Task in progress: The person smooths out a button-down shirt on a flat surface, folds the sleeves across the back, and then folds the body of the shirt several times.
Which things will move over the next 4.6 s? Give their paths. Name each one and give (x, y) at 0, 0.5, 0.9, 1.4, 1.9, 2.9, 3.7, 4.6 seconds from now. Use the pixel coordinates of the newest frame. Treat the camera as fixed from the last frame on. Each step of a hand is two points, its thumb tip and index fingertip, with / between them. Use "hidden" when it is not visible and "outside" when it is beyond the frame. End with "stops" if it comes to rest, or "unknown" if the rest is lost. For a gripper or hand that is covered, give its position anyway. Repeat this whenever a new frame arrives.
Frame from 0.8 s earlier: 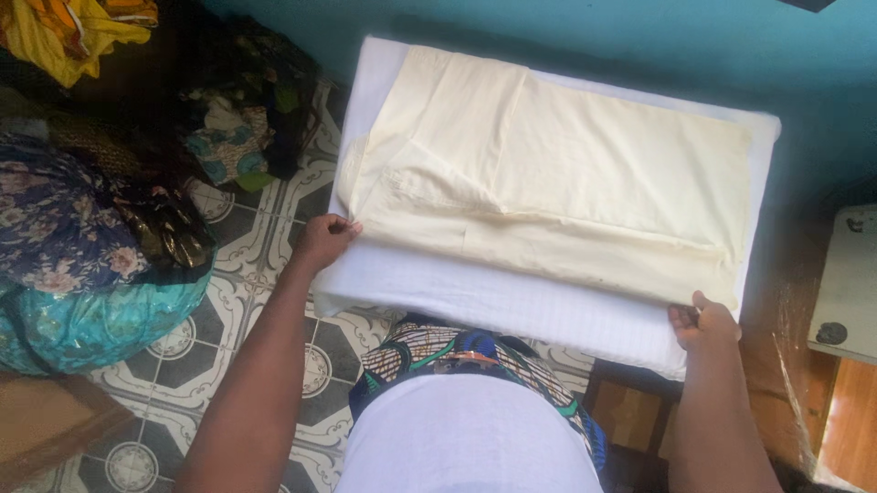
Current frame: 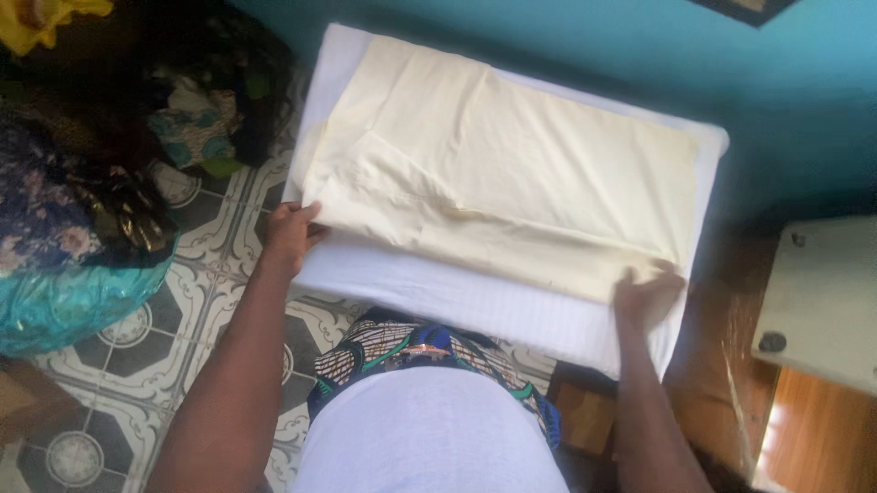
cream button-down shirt: (504, 175) (512, 174) (566, 189) (570, 185) (556, 181) (516, 178) (487, 164) (492, 151)
left hand: (317, 206)/(310, 207) (364, 183)/(355, 184) (362, 200)/(367, 204) (379, 188)/(382, 195) (370, 218)/(373, 221) (326, 206)/(304, 194) (296, 204)/(289, 207) (330, 203)/(315, 192)
right hand: (622, 276)/(647, 266) (363, 214)/(378, 171) (540, 173)/(505, 165) (527, 173)/(522, 171) (576, 116)/(567, 114) (523, 284)/(522, 279) (628, 299)/(648, 298) (631, 284)/(647, 264)

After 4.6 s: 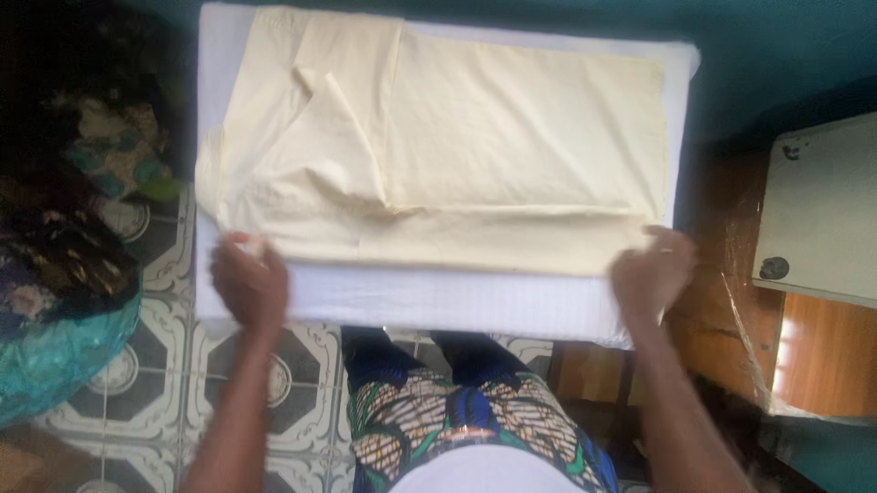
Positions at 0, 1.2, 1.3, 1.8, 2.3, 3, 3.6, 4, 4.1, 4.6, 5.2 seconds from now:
cream button-down shirt: (438, 148) (454, 172) stops
left hand: (276, 245)/(256, 238) (463, 264)/(441, 215) (464, 264)/(441, 215) (464, 257)/(440, 211) (468, 258)/(446, 211) (465, 261)/(443, 212) (455, 255)/(433, 209) (371, 178)/(405, 173) (347, 176)/(399, 168) (305, 175)/(380, 168) (296, 183)/(374, 175)
right hand: (623, 258)/(637, 232) (621, 198)/(659, 166) (653, 176)/(701, 155) (589, 127)/(616, 80) (463, 192)/(460, 140) (463, 265)/(479, 216) (625, 236)/(647, 228) (599, 210)/(535, 196) (608, 209)/(532, 189) (607, 218)/(515, 184) (605, 238)/(512, 193)

